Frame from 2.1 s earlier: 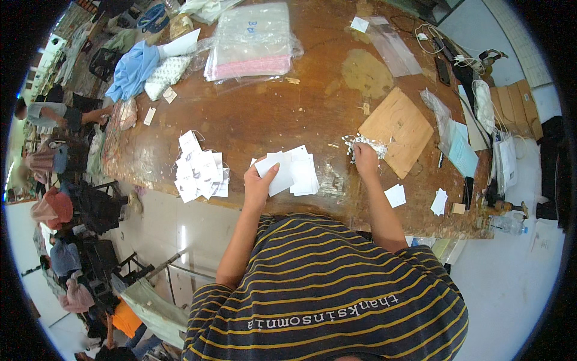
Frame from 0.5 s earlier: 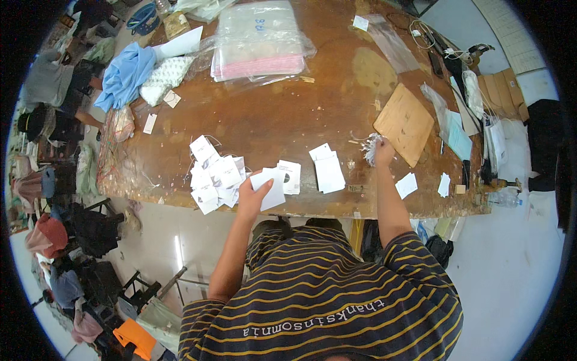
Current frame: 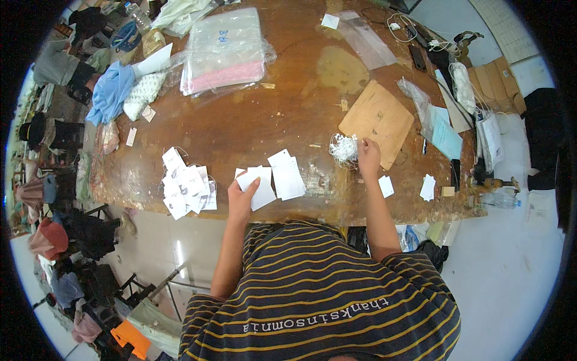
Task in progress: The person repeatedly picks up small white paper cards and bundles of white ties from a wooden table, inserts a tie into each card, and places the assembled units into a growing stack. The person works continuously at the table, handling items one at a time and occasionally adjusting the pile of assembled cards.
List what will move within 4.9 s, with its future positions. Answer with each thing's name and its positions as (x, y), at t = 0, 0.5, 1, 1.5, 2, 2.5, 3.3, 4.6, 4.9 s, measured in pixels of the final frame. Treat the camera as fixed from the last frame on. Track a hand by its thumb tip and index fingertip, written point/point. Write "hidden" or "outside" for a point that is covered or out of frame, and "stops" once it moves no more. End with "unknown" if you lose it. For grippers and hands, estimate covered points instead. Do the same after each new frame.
bundle of white ties: (344, 149) (355, 139) stops
pair of white cards: (258, 187) (253, 183) (281, 189) (245, 177) (228, 187) (197, 210) (201, 189) hidden hidden
plain white card: hidden hidden hidden hidden hidden hidden (291, 180) (274, 185) (275, 179)
printed card with round logo: (244, 186) (244, 186) (244, 186) (244, 186) (244, 186) (244, 186) (244, 186) (264, 167) (279, 169)
white string tie: hidden (379, 135) (343, 139) (288, 146) (226, 165) (207, 204) hidden hidden hidden
left hand: (257, 179)/(253, 171) (253, 175)/(250, 167) (277, 178)/(278, 167) (243, 169)/(238, 158) (227, 179)/(221, 171) (208, 215)/(202, 206) (231, 187)/(225, 180) (252, 167)/(259, 162) (273, 169)/(275, 164)
right hand: (358, 141)/(362, 141) (381, 139)/(379, 138) (292, 162)/(288, 152) (290, 138)/(289, 141) (228, 169)/(231, 165) (200, 195)/(202, 201) (287, 160)/(292, 156) (282, 168)/(283, 166) (279, 164)/(283, 151)

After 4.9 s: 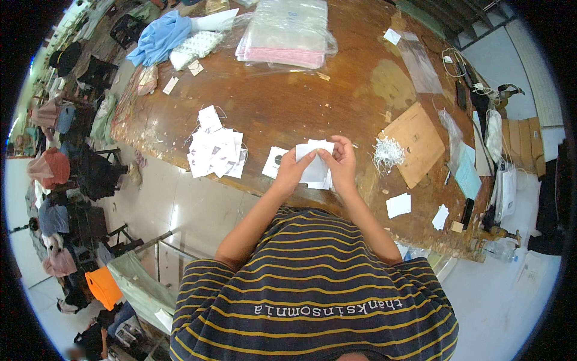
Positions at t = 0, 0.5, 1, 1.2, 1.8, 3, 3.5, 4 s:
plain white card: (311, 163) (311, 162) (303, 164) (303, 163) (321, 165) (299, 159) (286, 145) (224, 141)
printed card with round logo: (322, 153) (324, 152) (322, 156) (323, 154) (339, 162) (309, 148) (298, 139) (233, 141)
white string tie: hidden hidden hidden hidden (421, 141) (319, 144) (310, 159) (245, 152)
left hand: (313, 153)/(314, 150) (314, 152)/(314, 148) (308, 152)/(308, 152) (307, 153)/(306, 152) (324, 155)/(327, 152) (303, 149)/(303, 147) (297, 162)/(306, 151) (235, 145)/(231, 137)
right hand: (320, 150)/(327, 139) (323, 151)/(328, 141) (375, 132)/(377, 132) (382, 133)/(382, 132) (416, 133)/(417, 128) (318, 146)/(318, 146) (310, 147)/(309, 152) (398, 138)/(399, 139)

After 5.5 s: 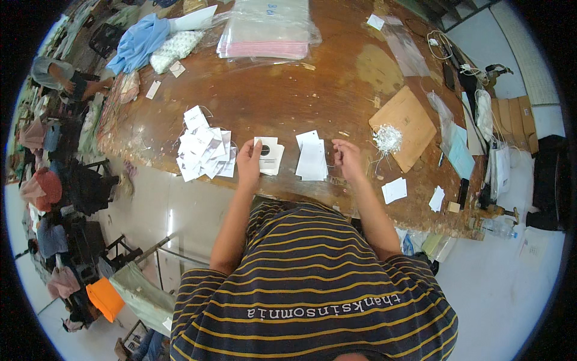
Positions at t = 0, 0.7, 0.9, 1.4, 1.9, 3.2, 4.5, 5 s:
plain white card: (312, 162) (310, 158) (300, 159) (283, 139) (276, 137) (278, 131) (296, 154) (277, 145)
printed card with round logo: (266, 153) (282, 152) (295, 152) (318, 125) (316, 113) (295, 121) (310, 155) (292, 135)
left hand: (260, 143)/(262, 142) (275, 142)/(278, 138) (296, 145)/(299, 139) (281, 135)/(283, 129) (272, 131)/(272, 123) (277, 121)/(277, 118) (294, 142)/(297, 138) (278, 135)/(278, 131)
right hand: (335, 142)/(333, 140) (319, 150)/(319, 147) (307, 143)/(308, 140) (331, 125)/(327, 124) (325, 127)/(326, 125) (303, 136)/(301, 133) (322, 123)/(296, 117) (343, 116)/(338, 121)

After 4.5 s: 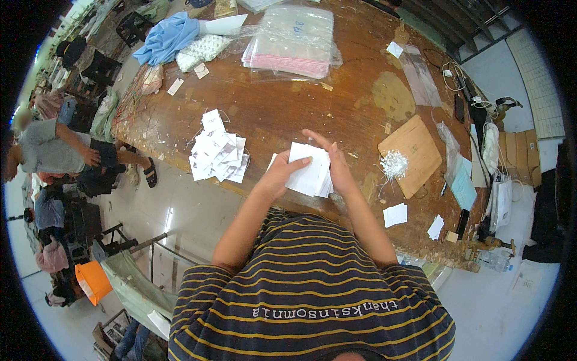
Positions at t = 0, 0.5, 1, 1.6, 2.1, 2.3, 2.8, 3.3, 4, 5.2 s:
plain white card: (306, 168) (289, 158) (291, 156) (279, 148) (218, 149) hidden hidden hidden hidden hidden
printed card with round logo: (319, 170) (305, 149) (301, 144) (291, 141) (227, 149) hidden hidden hidden hidden hidden
printed card with round logo: hidden hidden hidden hidden (280, 170) (280, 170) (281, 167) (280, 168) (288, 167) (264, 163)
white string tie: hidden (332, 142) (308, 138) (306, 158) (241, 153) hidden hidden hidden hidden hidden
left hand: (306, 156)/(309, 153) (291, 148)/(291, 145) (293, 148)/(292, 143) (290, 163)/(297, 151) (235, 151)/(230, 139) (276, 167)/(265, 151) (289, 171)/(272, 153) (278, 159)/(271, 152) (293, 178)/(283, 153) (264, 165)/(268, 156)
right hand: (335, 141)/(311, 133) (354, 137)/(350, 141) (307, 142)/(308, 142) (302, 145)/(298, 148) (327, 154)/(332, 148) (320, 174)/(330, 161) stops

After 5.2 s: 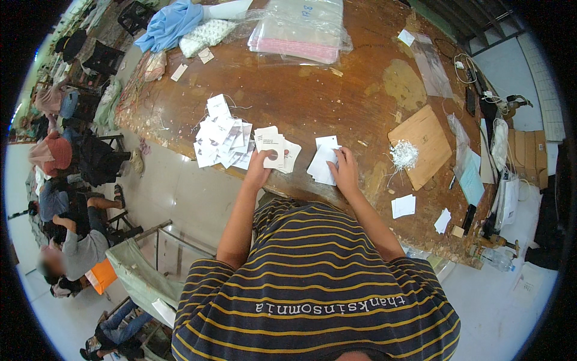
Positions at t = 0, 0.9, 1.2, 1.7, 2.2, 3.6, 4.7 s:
bundle of white ties: (404, 154) (404, 154) (404, 154) (404, 154) (404, 154) (374, 126) (373, 136)
plain white card: (321, 165) (321, 165) (322, 165) (311, 153) (311, 145) (316, 152) (322, 160)
printed card with round logo: (271, 150) (286, 156) (281, 146) (320, 145) (326, 135) (324, 147) (333, 159)
left hand: (271, 152)/(275, 142) (279, 156)/(273, 151) (277, 147)/(276, 148) (305, 141)/(310, 136) (312, 138)/(310, 132) (314, 145)/(311, 142) (322, 152)/(320, 144)
right hand: (329, 163)/(336, 151) (329, 167)/(335, 155) (330, 159)/(333, 152) (318, 135)/(321, 127) (321, 135)/(323, 123) (383, 130)/(382, 132) (387, 122)/(382, 122)

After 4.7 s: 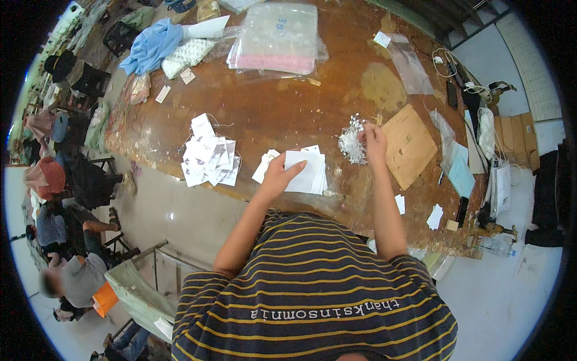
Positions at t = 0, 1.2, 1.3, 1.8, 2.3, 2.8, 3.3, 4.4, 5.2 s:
bundle of white ties: (353, 142) (353, 133) (357, 129) (349, 144) (363, 159) (373, 168) stops
plain white card: (302, 171) (299, 175) (304, 177) (312, 158) (306, 148) (304, 154) (283, 151) (308, 185) (292, 153)
printed card with round logo: (315, 169) (314, 171) (321, 172) (324, 153) (320, 142) (321, 150) (301, 143) (324, 181) (301, 142)
white string tie: hidden hidden hidden hidden hidden hidden (328, 157) (333, 142) (307, 134)
left hand: (303, 163)/(302, 155) (304, 169)/(307, 159) (308, 167)/(312, 159) (315, 149)/(316, 147) (309, 139)/(310, 139) (309, 146)/(311, 143) (290, 141)/(290, 137) (315, 179)/(316, 173) (297, 148)/(295, 142)
right hand: (367, 126)/(362, 126) (366, 131)/(362, 128) (342, 141)/(339, 133) (338, 160)/(339, 152) (377, 159)/(379, 158) (324, 166)/(318, 164) (324, 153)/(319, 146) (343, 126)/(337, 124) (308, 140)/(310, 141)

